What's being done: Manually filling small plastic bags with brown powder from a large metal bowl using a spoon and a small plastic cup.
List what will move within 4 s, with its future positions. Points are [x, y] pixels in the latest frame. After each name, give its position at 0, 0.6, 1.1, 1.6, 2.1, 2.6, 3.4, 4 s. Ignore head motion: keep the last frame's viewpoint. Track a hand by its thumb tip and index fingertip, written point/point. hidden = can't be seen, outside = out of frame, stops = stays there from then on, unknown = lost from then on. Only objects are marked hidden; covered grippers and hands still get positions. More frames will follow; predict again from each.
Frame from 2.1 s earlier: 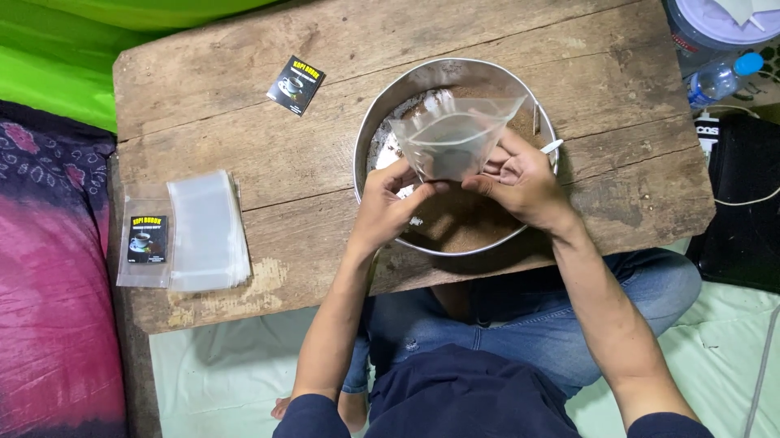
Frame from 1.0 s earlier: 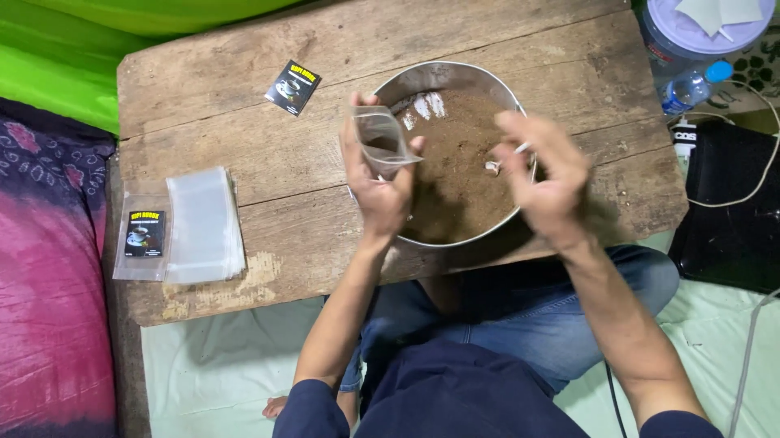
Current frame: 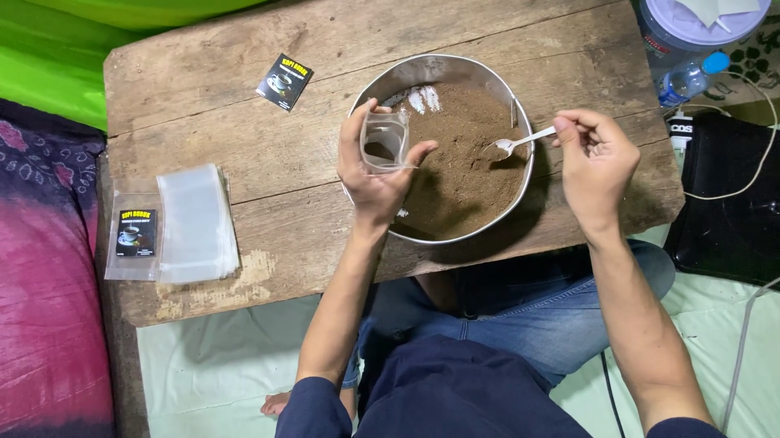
clear plastic bag with black label: [384, 141] [399, 144] [405, 146] [410, 152] [414, 153] [418, 152] [424, 155] [368, 138]
white plastic spoon: [526, 139] [526, 135] [522, 138] [520, 138] [526, 134] [528, 131] [456, 131] [538, 131]
left hand: [440, 145]/[370, 99] [443, 151]/[383, 104] [446, 155]/[392, 105] [448, 157]/[399, 110] [450, 159]/[402, 111] [453, 160]/[409, 112] [461, 163]/[416, 106] [422, 133]/[355, 82]
right hand: [557, 115]/[559, 111] [561, 117]/[566, 105] [563, 116]/[568, 106] [559, 120]/[566, 109] [566, 117]/[574, 106] [569, 116]/[575, 109] [489, 147]/[473, 139] [562, 121]/[559, 122]

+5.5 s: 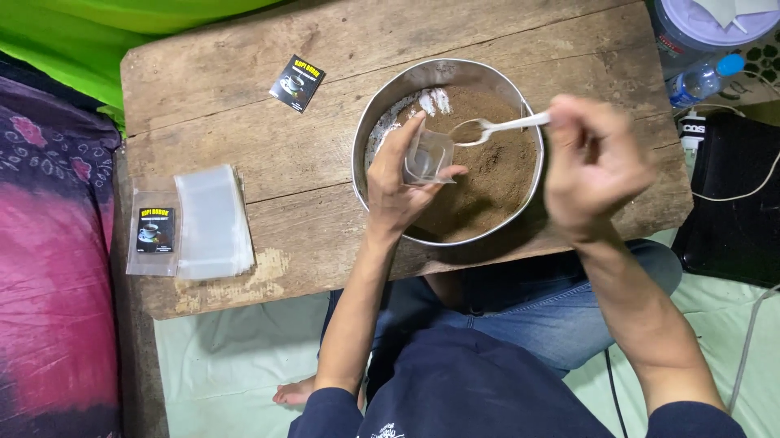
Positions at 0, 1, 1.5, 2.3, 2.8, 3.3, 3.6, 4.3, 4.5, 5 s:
clear plastic bag with black label: [428, 157] [408, 156] [394, 154] [421, 155] [414, 159] [397, 156] [401, 157] [430, 163] [429, 165] [377, 143]
white plastic spoon: [500, 127] [538, 145] [541, 141] [506, 122] [499, 130] [520, 146] [534, 140] [494, 133] [448, 158] [528, 148]
left hand: [463, 172]/[423, 118] [445, 142]/[391, 103] [456, 192]/[376, 105] [475, 188]/[409, 105] [464, 176]/[406, 111] [451, 169]/[387, 109] [455, 170]/[391, 110] [477, 185]/[426, 116] [476, 185]/[424, 116] [418, 138]/[367, 84]
right hand: [559, 105]/[561, 100] [568, 130]/[567, 128] [577, 115]/[575, 115] [561, 98]/[570, 91] [543, 114]/[550, 114] [548, 119]/[546, 117] [568, 111]/[570, 108] [550, 117]/[547, 119] [486, 162]/[474, 159] [548, 136]/[544, 135]

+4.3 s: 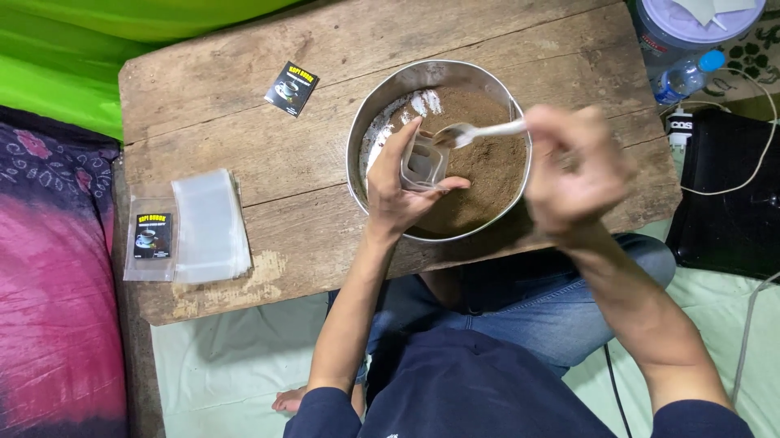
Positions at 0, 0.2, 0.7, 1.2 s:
clear plastic bag with black label: [423, 163] [422, 165] [370, 144] [379, 149]
white plastic spoon: [483, 131] [439, 157] [517, 147] [523, 150]
left hand: [469, 184]/[418, 118] [468, 184]/[416, 118] [410, 139]/[359, 87] [427, 155]/[340, 84]
right hand: [536, 115]/[533, 116] [477, 161]/[463, 156] [537, 134]/[533, 133] [516, 139]/[537, 112]

